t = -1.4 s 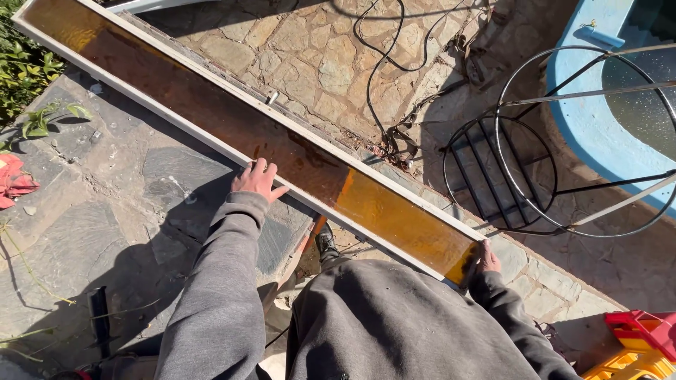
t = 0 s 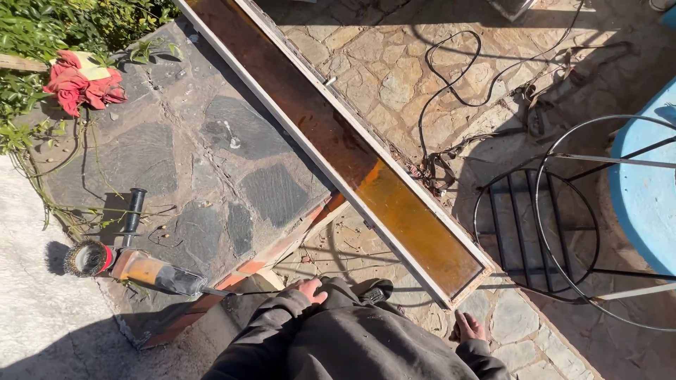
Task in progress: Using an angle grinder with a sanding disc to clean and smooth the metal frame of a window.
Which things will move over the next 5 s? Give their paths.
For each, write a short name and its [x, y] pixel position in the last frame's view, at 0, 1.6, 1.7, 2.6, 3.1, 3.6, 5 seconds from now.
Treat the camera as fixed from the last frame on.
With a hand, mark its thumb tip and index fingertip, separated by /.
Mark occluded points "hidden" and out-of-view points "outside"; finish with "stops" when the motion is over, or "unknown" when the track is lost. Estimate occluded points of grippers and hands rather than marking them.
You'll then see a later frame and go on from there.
angle grinder with red cup brush: [139, 266] hidden [237, 230] outside outside outside outside
right hand: [457, 310]/[455, 323] [438, 345]/[438, 345] [455, 343]/[456, 340] outside outside/[535, 379] [496, 377]/[520, 360] [487, 375]/[505, 356]

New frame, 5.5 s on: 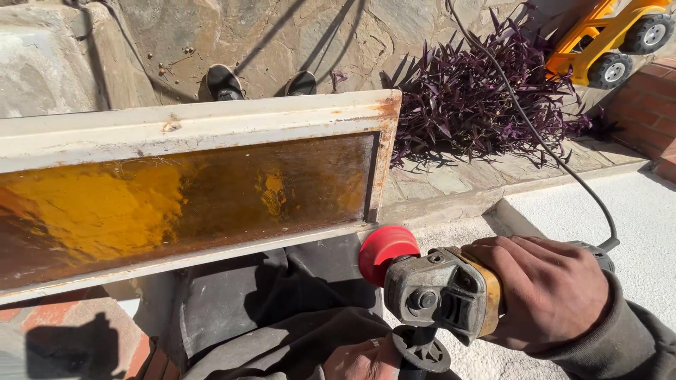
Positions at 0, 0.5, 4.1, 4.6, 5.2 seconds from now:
white metal window frame with amber glass: [185, 197] [185, 197] outside outside outside
angle grinder with red cup brush: [465, 291] [481, 286] hidden hidden [418, 264]

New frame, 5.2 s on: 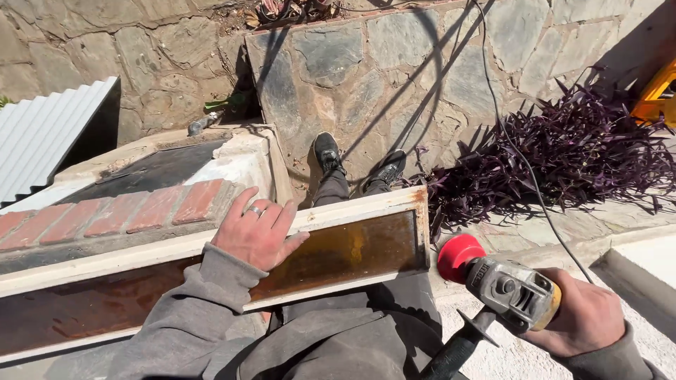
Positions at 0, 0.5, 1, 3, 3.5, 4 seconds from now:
white metal window frame with amber glass: [206, 283] [311, 253] stops
angle grinder with red cup brush: [526, 296] [538, 325] [541, 322] [547, 290] stops
left hand: [304, 235]/[292, 201] [429, 374]/[424, 331] outside/[468, 323] unknown
right hand: [518, 323]/[545, 276] [522, 353]/[557, 300] [524, 348]/[554, 293] [533, 316]/[563, 260] [531, 318]/[559, 261] [523, 320]/[556, 267]

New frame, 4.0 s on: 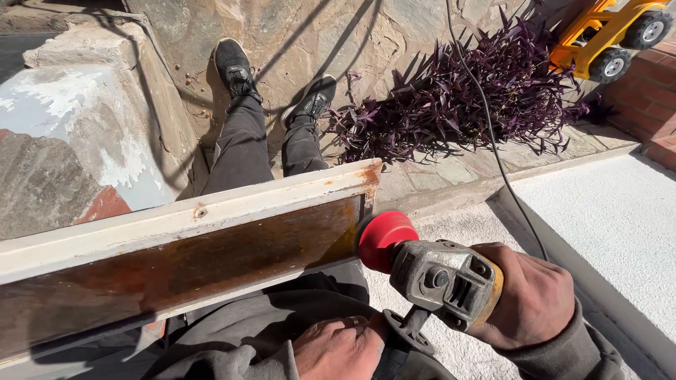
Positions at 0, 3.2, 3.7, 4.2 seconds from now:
angle grinder with red cup brush: [465, 285] hidden [527, 234] [565, 228]
left hand: outside/[385, 344] [410, 377]/[401, 320] [464, 333]/[439, 285] [506, 341]/[462, 307]

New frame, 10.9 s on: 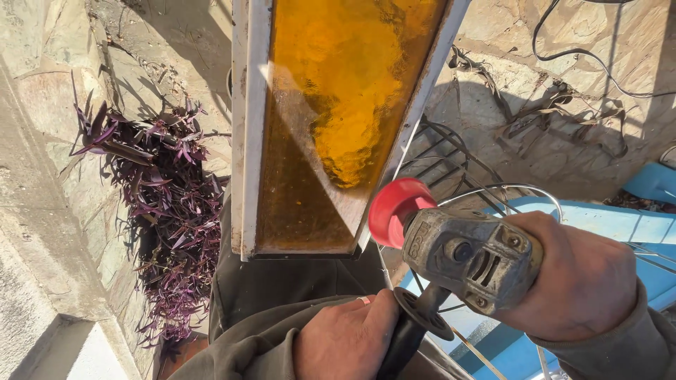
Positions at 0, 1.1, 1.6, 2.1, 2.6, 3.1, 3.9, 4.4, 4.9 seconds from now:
angle grinder with red cup brush: [486, 260] [461, 250] [465, 234] [469, 231] [474, 232] [477, 229] [463, 238] [474, 237] [477, 246]
left hand: [391, 331]/[395, 301] [402, 335]/[385, 285] [393, 321]/[380, 282] [390, 312]/[379, 279] [380, 298]/[377, 280] [379, 291]/[382, 272] [370, 286]/[382, 264] [378, 283]/[369, 277] [382, 289]/[371, 280]
right hand: [464, 284]/[504, 223] [452, 256]/[482, 208] [452, 246]/[484, 198] [456, 248]/[487, 196] [457, 243]/[488, 196] [460, 240]/[491, 200] [454, 243]/[483, 201] [463, 248]/[496, 201] [469, 254]/[503, 205]

